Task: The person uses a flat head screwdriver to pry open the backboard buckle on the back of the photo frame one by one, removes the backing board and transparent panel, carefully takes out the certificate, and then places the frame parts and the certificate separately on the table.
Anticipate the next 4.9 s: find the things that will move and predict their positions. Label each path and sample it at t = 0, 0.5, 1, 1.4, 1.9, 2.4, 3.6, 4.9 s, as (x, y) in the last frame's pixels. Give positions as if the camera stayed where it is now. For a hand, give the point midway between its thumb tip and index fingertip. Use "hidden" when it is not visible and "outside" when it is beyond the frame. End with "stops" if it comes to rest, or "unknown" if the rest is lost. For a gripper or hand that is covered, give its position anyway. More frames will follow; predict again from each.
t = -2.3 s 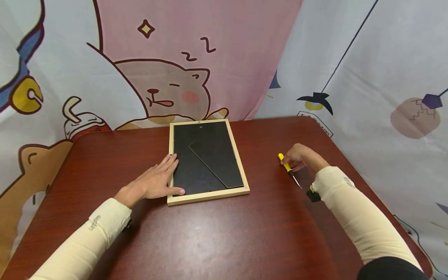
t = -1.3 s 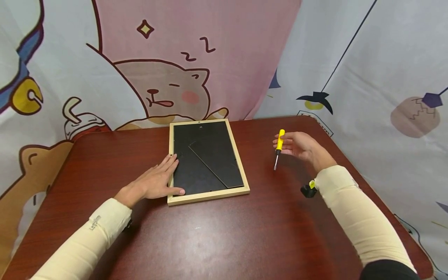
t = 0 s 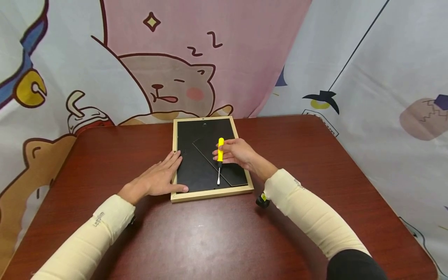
yellow-handled screwdriver: (220, 158) (213, 163) (212, 162) (213, 162) (214, 163) (214, 163) (214, 174) (216, 175)
right hand: (222, 147) (215, 153) (213, 153) (214, 153) (215, 153) (214, 155) (214, 174) (216, 176)

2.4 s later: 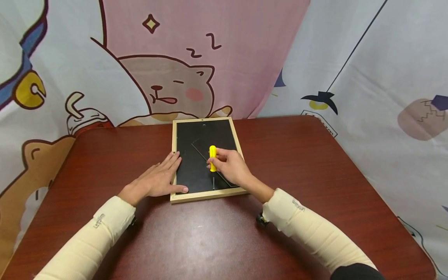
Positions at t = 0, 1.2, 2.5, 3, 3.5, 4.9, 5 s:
yellow-handled screwdriver: (213, 164) (213, 174) (215, 175) (215, 168) (242, 129) (255, 132) (256, 132)
right hand: (214, 155) (213, 175) (216, 176) (217, 165) (245, 122) (259, 122) (260, 122)

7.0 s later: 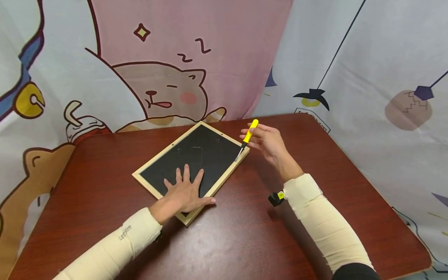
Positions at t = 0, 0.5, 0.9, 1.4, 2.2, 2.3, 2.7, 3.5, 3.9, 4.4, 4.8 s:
yellow-handled screwdriver: (246, 139) (245, 139) (245, 139) (247, 139) (246, 141) (246, 141) (245, 141) (232, 146) (211, 159) (201, 169) (200, 169)
wooden photo frame: (192, 168) (192, 168) (192, 168) (192, 168) (209, 175) (209, 175) (210, 175) (209, 171) stops
black backing board: (193, 165) (193, 165) (193, 165) (193, 165) (209, 173) (209, 172) (208, 173) (205, 174) stops
right hand: (253, 126) (252, 126) (252, 126) (254, 126) (252, 128) (252, 128) (251, 129) (236, 134) (214, 147) (203, 158) (201, 159)

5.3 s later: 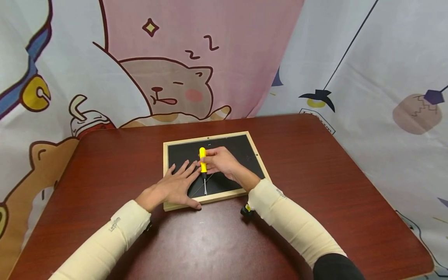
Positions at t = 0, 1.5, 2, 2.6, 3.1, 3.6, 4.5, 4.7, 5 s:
yellow-handled screwdriver: (204, 167) (207, 176) (207, 176) (205, 171) (207, 175) (206, 183) (211, 170) (237, 155) (274, 149)
right hand: (204, 157) (205, 174) (204, 174) (201, 166) (202, 173) (203, 179) (211, 162) (234, 142) (271, 137)

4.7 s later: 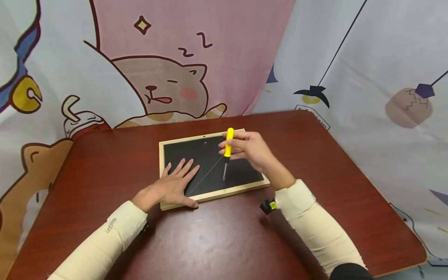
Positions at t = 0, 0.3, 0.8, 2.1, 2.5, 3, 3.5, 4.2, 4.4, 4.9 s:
yellow-handled screwdriver: (227, 152) (264, 145) (287, 166) stops
right hand: (230, 139) (266, 134) (287, 157) (286, 162) (284, 162) (285, 157) (260, 147) (244, 178) (244, 180) (243, 184)

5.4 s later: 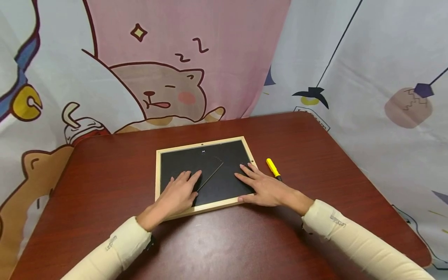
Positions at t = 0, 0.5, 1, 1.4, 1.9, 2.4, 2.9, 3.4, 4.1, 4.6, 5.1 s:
black backing board: (209, 174) (208, 174) (209, 172) (211, 173) (211, 173) (211, 173) (212, 172) (220, 173) (228, 172) stops
left hand: (203, 183) (202, 182) (202, 181) (202, 182) (203, 182) (202, 183) (201, 184) (173, 180) (172, 183) unknown
right hand: (242, 187) (244, 180) (252, 161) (258, 158) (258, 159) (258, 159) (259, 158) (266, 157) (272, 157) (272, 155) (269, 136)

